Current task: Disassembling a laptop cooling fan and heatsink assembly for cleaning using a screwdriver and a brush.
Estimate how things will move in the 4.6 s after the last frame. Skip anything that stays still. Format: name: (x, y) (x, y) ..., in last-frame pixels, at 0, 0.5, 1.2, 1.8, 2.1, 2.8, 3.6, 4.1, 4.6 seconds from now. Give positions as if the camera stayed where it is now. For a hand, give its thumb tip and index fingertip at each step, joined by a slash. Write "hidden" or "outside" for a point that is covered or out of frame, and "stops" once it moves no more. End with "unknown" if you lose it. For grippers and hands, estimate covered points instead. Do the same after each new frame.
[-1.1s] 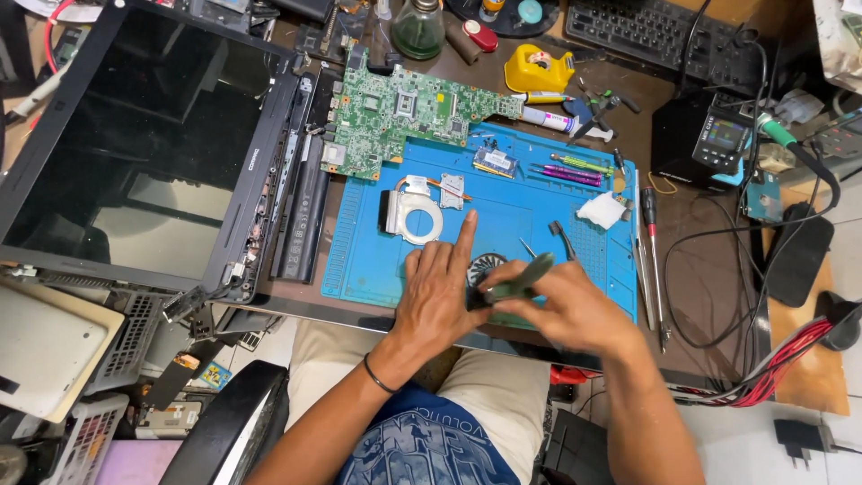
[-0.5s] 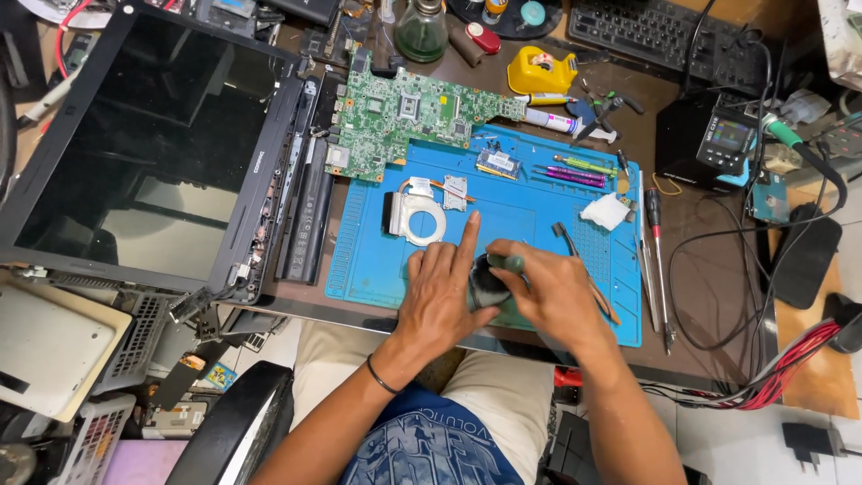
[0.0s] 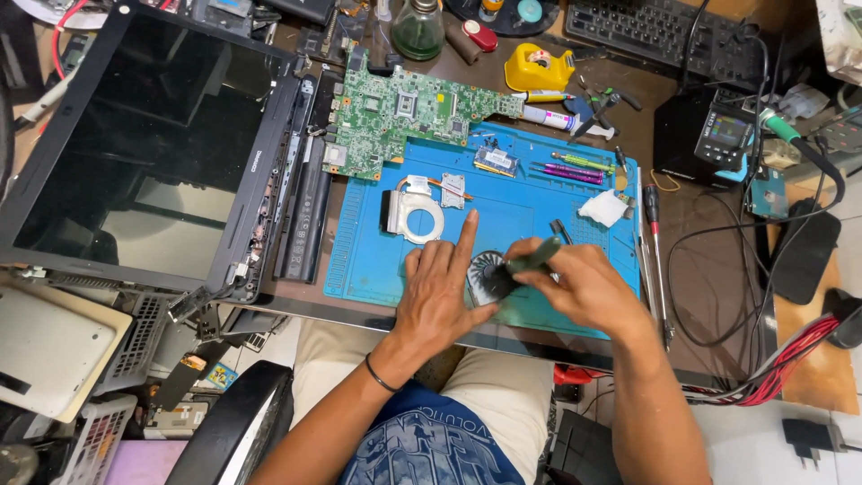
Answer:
green-handled paintbrush: (521, 267) (524, 284) (530, 286) (595, 272) (609, 278) (623, 281) (543, 279) (549, 274) (552, 268)
laptop cooling fan: (488, 276) (488, 273) (489, 280) (503, 294) (504, 283) (493, 276) stops
left hand: (493, 308)/(473, 214) (493, 309)/(472, 215) (493, 310)/(472, 215) (534, 299)/(538, 249) (539, 277)/(548, 266) (489, 256)/(493, 235) (487, 308)/(470, 218) stops
right hand: (520, 273)/(504, 258) (493, 304)/(478, 287) (521, 287)/(503, 271) (559, 282)/(573, 257) (563, 283)/(582, 261) (568, 266)/(602, 255) (514, 291)/(515, 267) (537, 287)/(532, 269) (507, 270)/(519, 247)

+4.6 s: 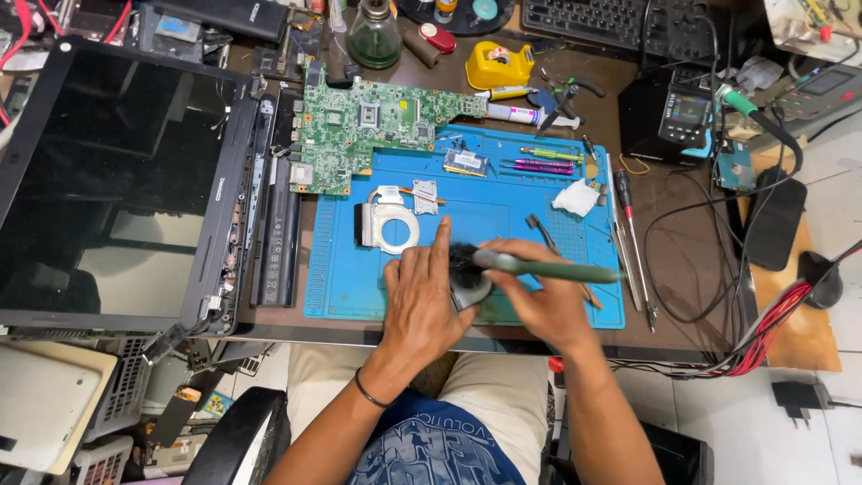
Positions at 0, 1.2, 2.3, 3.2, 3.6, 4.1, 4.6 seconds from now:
green-handled paintbrush: (528, 267) (493, 252) (494, 273) (674, 268) (662, 242) (655, 214) hidden
laptop cooling fan: (467, 280) (464, 279) (468, 282) (477, 278) (456, 289) (450, 298) (439, 299)
left hand: (470, 312)/(444, 220) (472, 309)/(440, 214) (471, 310)/(444, 213) (479, 291)/(488, 249) (467, 276)/(465, 266) (459, 324)/(446, 269) (445, 337)/(432, 261)
right hand: (484, 272)/(493, 249) (471, 274)/(464, 252) (487, 276)/(468, 261) (666, 292)/(690, 275) (665, 257)/(676, 237) (656, 231)/(656, 220) (619, 186)/(626, 183)

